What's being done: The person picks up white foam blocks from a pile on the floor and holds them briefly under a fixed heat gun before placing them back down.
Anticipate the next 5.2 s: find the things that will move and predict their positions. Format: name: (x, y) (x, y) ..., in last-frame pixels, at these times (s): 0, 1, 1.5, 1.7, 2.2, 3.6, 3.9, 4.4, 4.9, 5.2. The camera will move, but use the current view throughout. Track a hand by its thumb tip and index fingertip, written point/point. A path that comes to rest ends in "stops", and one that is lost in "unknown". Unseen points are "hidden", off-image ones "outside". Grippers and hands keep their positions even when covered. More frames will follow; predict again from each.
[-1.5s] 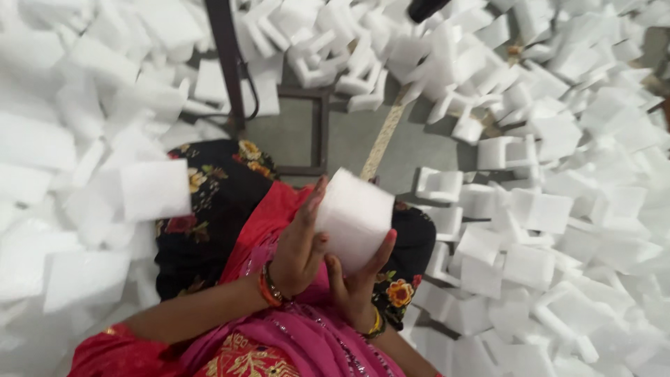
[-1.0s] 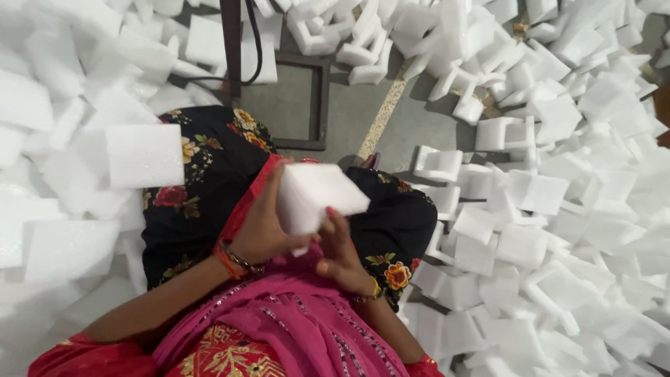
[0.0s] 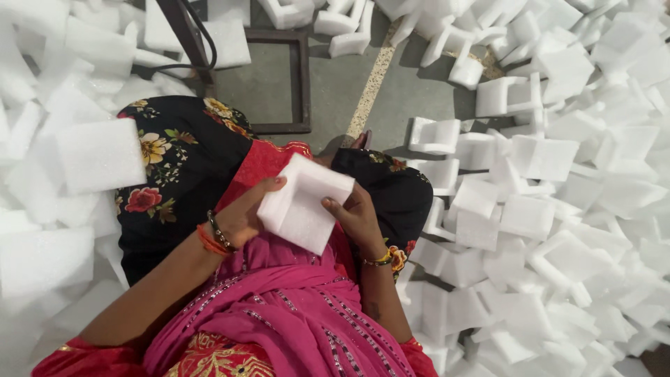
white foam corner piece: (305, 203) (523, 202) hidden hidden hidden hidden hidden hidden hidden hidden
flat white foam square: (102, 156) (120, 148) (138, 154) (146, 143) (146, 147) (227, 100) stops
flat white foam square: (227, 44) (227, 44) (227, 44) (243, 34) (364, 94) hidden (331, 175) (240, 169) (213, 223) (217, 201)
L-shaped white foam piece: hidden hidden hidden hidden hidden (363, 126) (328, 101) (314, 158) (282, 190) (314, 180)
left hand: (281, 180)/(300, 172) (182, 159)/(134, 117) (167, 159)/(116, 130) (173, 152)/(126, 124) (157, 145)/(120, 134) (277, 182)/(280, 172) (303, 181)/(295, 147) (255, 151)/(256, 133) (234, 161)/(275, 167) (258, 154)/(268, 135)
right hand: (329, 196)/(331, 174) (497, 218)/(501, 185) (264, 60)/(266, 54) (240, 55)/(244, 50) (350, 82)/(366, 48) (363, 114)/(381, 95) (336, 129)/(352, 115) (321, 201)/(344, 194) (280, 222)/(294, 201) (298, 215)/(357, 162)

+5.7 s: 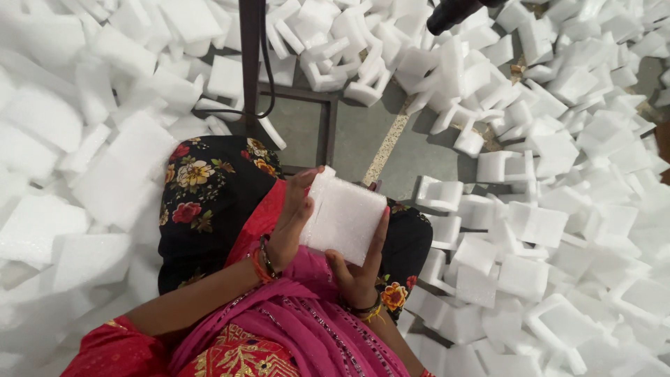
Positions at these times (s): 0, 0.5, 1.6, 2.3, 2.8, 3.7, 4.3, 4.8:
flat white foam square: (317, 204) (363, 108) (362, 184) (310, 232) (305, 222) (401, 51) (372, 119) (335, 197)
L-shaped white foam piece: (347, 219) (384, 130) (388, 196) (348, 234) (339, 222) (429, 61) (399, 125) (368, 198)
left hand: (309, 198)/(320, 172) (343, 89)/(371, 87) (362, 174)/(375, 138) (328, 274)/(330, 192) (323, 231)/(314, 178) outside/(415, 2) (366, 93)/(374, 83) (351, 233)/(337, 178)
right hand: (330, 252)/(386, 211) (389, 137)/(408, 111) (375, 204)/(428, 166) (352, 266)/(379, 203) (331, 255)/(383, 214) (443, 48)/(464, 23) (403, 131)/(430, 100) (330, 252)/(370, 220)

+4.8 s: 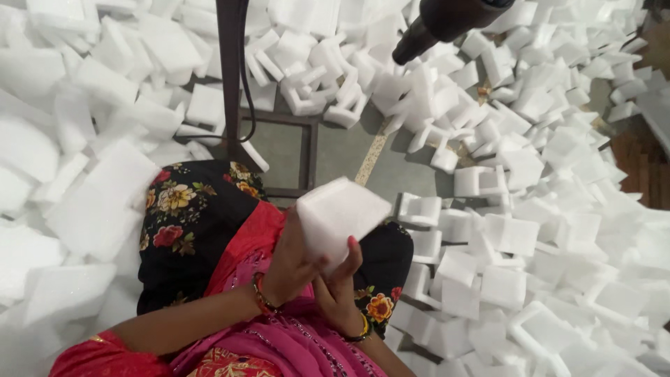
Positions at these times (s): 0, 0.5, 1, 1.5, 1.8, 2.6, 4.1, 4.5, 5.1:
flat white foam square: (254, 155) (254, 155) (254, 155) (254, 155) (254, 155) (252, 157) (283, 223) (278, 223) (277, 273)
flat white foam square: (314, 218) (266, 240) (272, 248) (287, 250) (465, 236) hidden hidden hidden hidden
L-shaped white foam piece: (347, 217) (302, 236) (308, 247) (310, 241) (499, 234) hidden hidden hidden hidden
L-shaped white foam piece: hidden hidden hidden hidden hidden hidden (310, 224) (310, 223) (314, 248)
left hand: (330, 253)/(314, 199) (263, 234)/(285, 225) (282, 246)/(293, 233) (291, 284)/(280, 220) (258, 244)/(251, 216) (194, 165)/(194, 166) (284, 253)/(282, 235) (275, 237)/(251, 199) (275, 226)/(301, 247)
right hand: (312, 273)/(351, 238) (355, 238)/(369, 214) (333, 241)/(332, 227) (321, 255)/(332, 236) (466, 258)/(473, 243) (274, 185)/(277, 164) (327, 236)/(332, 215) (315, 253)/(321, 234) (308, 277)/(289, 278)

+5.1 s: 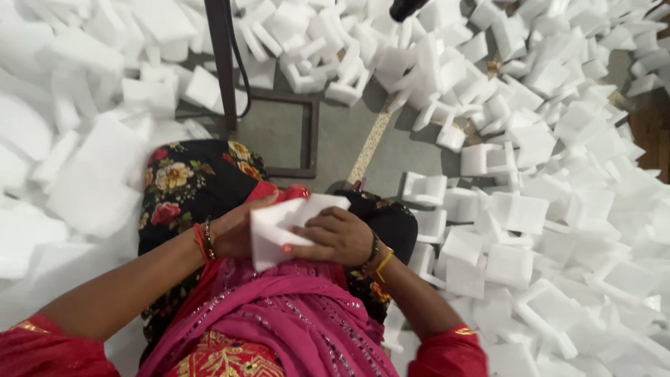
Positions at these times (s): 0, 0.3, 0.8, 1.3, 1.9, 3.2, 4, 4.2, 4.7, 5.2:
flat white foam square: (268, 235) (285, 194) (310, 187) (328, 164) (394, 24) (256, 195) (287, 188) (318, 174) (395, 26) (406, 62)
L-shaped white foam piece: (312, 215) (342, 201) (339, 211) (353, 188) (409, 57) (313, 205) (326, 199) (345, 183) (407, 52) (395, 111)
left hand: (272, 195)/(301, 216) (278, 190)/(297, 171) (303, 207)/(306, 168) (305, 170)/(323, 148) outside (298, 241)/(276, 166) (279, 218)/(287, 161) (282, 166)/(314, 138) outside (359, 87)/(368, 56)
right hand: (307, 245)/(286, 245) (319, 227)/(371, 182) (311, 243)/(383, 199) (344, 211)/(388, 165) (432, 40)/(427, 21) (310, 249)/(353, 185) (325, 226)/(366, 189) (344, 196)/(377, 164) (393, 50)/(427, 15) (393, 120)/(428, 88)

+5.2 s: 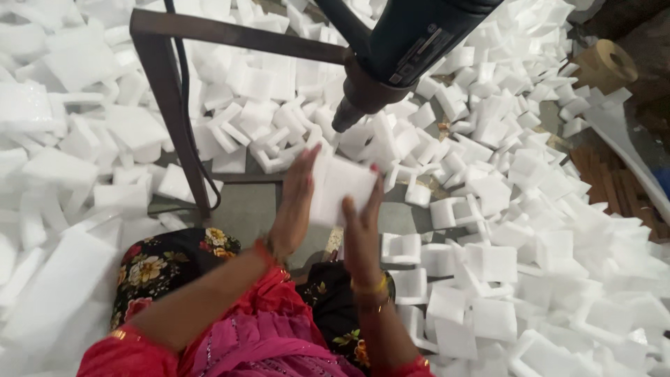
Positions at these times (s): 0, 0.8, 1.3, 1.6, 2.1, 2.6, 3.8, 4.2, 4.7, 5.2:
flat white foam square: (317, 183) (275, 265) (249, 305) (251, 303) (253, 319) (245, 317) hidden hidden hidden hidden
L-shaped white foam piece: (345, 191) (303, 276) (288, 309) (285, 300) (288, 294) (283, 313) hidden hidden hidden hidden
flat white foam square: hidden hidden hidden hidden hidden hidden (247, 285) (282, 271) (327, 304) (298, 275)
flat white foam square: hidden hidden hidden hidden hidden hidden hidden (262, 251) (291, 230) (291, 230)
left hand: (309, 176)/(316, 146) (279, 307)/(280, 272) (240, 366)/(233, 278) (264, 349)/(261, 275) (233, 288)/(274, 271) (245, 306)/(271, 280) (224, 272)/(252, 264) (231, 279)/(234, 259) (148, 182)/(149, 165) (186, 265)/(175, 236)
right hand: (345, 199)/(373, 167) (299, 314)/(337, 289) (290, 351)/(313, 343) (303, 339)/(317, 320) (295, 298)/(307, 271) (298, 308)/(301, 281) (259, 312)/(262, 276) (288, 281)/(305, 250) (347, 297)/(343, 291) (317, 286)/(314, 277)

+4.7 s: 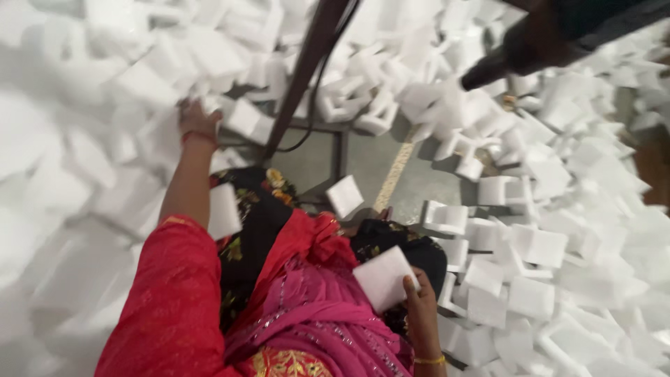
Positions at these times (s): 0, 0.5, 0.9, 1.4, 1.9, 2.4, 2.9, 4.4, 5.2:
flat white foam square: (385, 279) (363, 246) (325, 233) (346, 242) (340, 252) (355, 253) (381, 208) (368, 264) (358, 263)
L-shaped white foam piece: hidden (253, 194) (354, 243) (381, 242) (384, 260) (386, 267) (404, 217) (398, 268) (390, 263)
left hand: (220, 129)/(222, 111) (271, 219)/(265, 189) (342, 273)/(336, 249) (338, 261)/(326, 218) (341, 233)/(351, 214) (360, 242)/(360, 214) (369, 181)/(391, 162) (386, 300)/(378, 227) (375, 285)/(367, 226)
right hand: (408, 276)/(402, 270) (380, 260)/(378, 251) (369, 261)/(360, 244) (372, 264)/(409, 237) (360, 289)/(420, 241) (364, 299)/(428, 253) (418, 230)/(427, 193) (391, 283)/(424, 239) (378, 297)/(426, 255)

